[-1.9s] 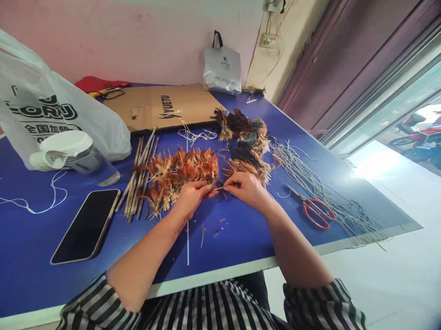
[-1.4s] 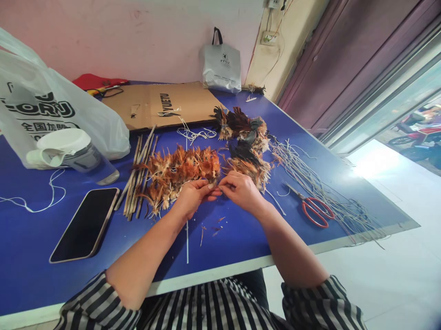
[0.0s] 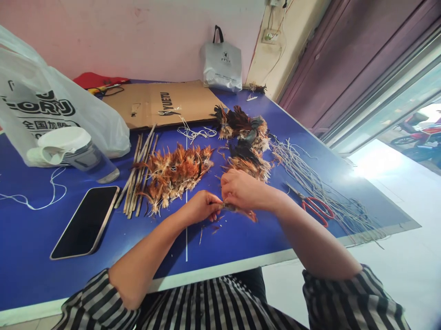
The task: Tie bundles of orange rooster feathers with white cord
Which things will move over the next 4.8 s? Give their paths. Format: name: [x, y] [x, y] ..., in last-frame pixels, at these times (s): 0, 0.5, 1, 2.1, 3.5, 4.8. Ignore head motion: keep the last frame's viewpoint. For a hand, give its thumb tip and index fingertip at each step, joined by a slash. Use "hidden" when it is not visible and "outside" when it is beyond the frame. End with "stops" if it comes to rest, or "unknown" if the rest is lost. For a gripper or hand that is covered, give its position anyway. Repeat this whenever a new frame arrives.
small orange feather bundle with white cord: [238, 209] [238, 189] [220, 173] [214, 169] [219, 176] [217, 176]
left hand: [226, 208]/[221, 217] [226, 196]/[225, 201] [216, 184]/[215, 188] [214, 187]/[215, 185] [216, 195]/[217, 192] [214, 193]/[217, 190]
right hand: [226, 198]/[228, 202] [228, 186]/[227, 190] [218, 187]/[217, 191] [219, 186]/[219, 188] [233, 182]/[226, 180] [223, 191]/[217, 192]

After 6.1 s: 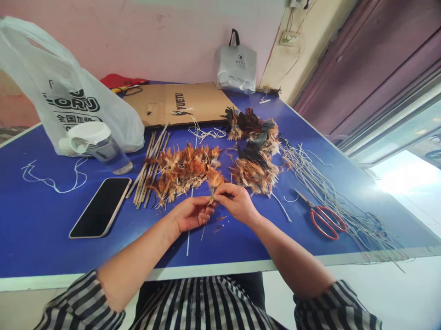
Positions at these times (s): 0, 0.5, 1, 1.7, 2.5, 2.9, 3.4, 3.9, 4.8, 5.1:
small orange feather bundle with white cord: [214, 184] [207, 193] [206, 193] [205, 201] [201, 200] stops
left hand: [212, 202]/[214, 200] [204, 201]/[205, 201] [207, 204]/[206, 207] [209, 207]/[202, 204] [206, 212]/[204, 210] [205, 210]/[201, 210] [202, 210]/[199, 210] [202, 210]/[198, 207] [200, 212]/[198, 209] [197, 214]/[198, 212]
right hand: [215, 197]/[215, 199] [209, 200]/[208, 203] [209, 199]/[207, 201] [212, 199]/[211, 200] [208, 206]/[207, 209] [207, 203]/[204, 206] [207, 207]/[203, 208] [208, 211]/[203, 213] [206, 210]/[202, 212] [204, 212]/[202, 214]

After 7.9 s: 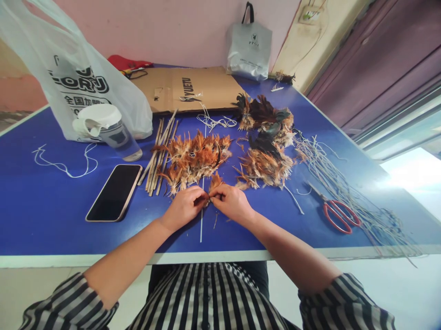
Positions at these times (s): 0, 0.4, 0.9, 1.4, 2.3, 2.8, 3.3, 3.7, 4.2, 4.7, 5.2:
right hand: [215, 199]/[210, 198] [215, 199]/[211, 200] [214, 200]/[211, 199] [215, 200]/[213, 200] [216, 199]/[213, 198] [215, 200]/[213, 200] [217, 200]/[216, 199] [216, 199]/[214, 199] [216, 199]/[214, 201] [219, 198]/[216, 200] [221, 198]/[219, 202]

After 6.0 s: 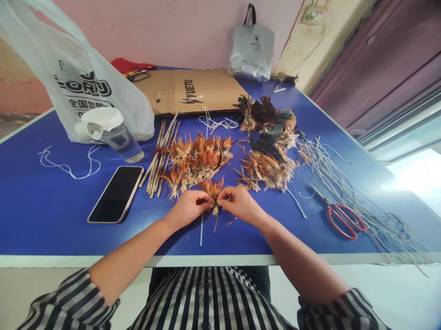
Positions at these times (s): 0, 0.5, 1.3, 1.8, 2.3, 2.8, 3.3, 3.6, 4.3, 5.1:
left hand: [214, 206]/[216, 206] [216, 205]/[214, 206] [215, 204]/[212, 203] [214, 206]/[212, 204] [210, 205]/[212, 206] [209, 202]/[212, 204] [211, 202]/[213, 202] [211, 202]/[215, 201] [208, 203]/[209, 207] [205, 204]/[206, 208]
right hand: [221, 202]/[219, 205] [218, 200]/[215, 203] [218, 203]/[215, 205] [220, 207]/[216, 208] [218, 202]/[213, 202] [217, 201]/[213, 202] [215, 201]/[212, 199] [216, 201]/[212, 200] [219, 202]/[216, 203] [220, 203]/[217, 198]

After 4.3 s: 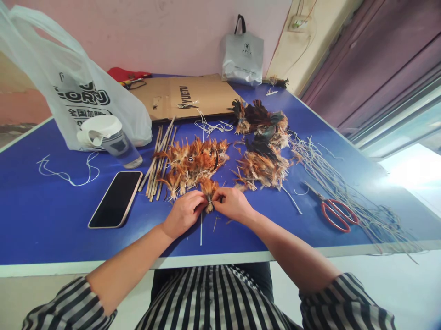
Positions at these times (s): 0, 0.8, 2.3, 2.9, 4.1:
small orange feather bundle with white cord: [208, 192] [208, 192] [203, 187] [178, 122] [190, 133]
left hand: [206, 204]/[208, 207] [204, 205]/[205, 208] [208, 201]/[203, 200] [184, 136]/[181, 135] [233, 191]/[234, 193]
right hand: [217, 202]/[214, 204] [218, 203]/[215, 198] [217, 204]/[214, 202] [247, 175]/[244, 173] [263, 180]/[259, 182]

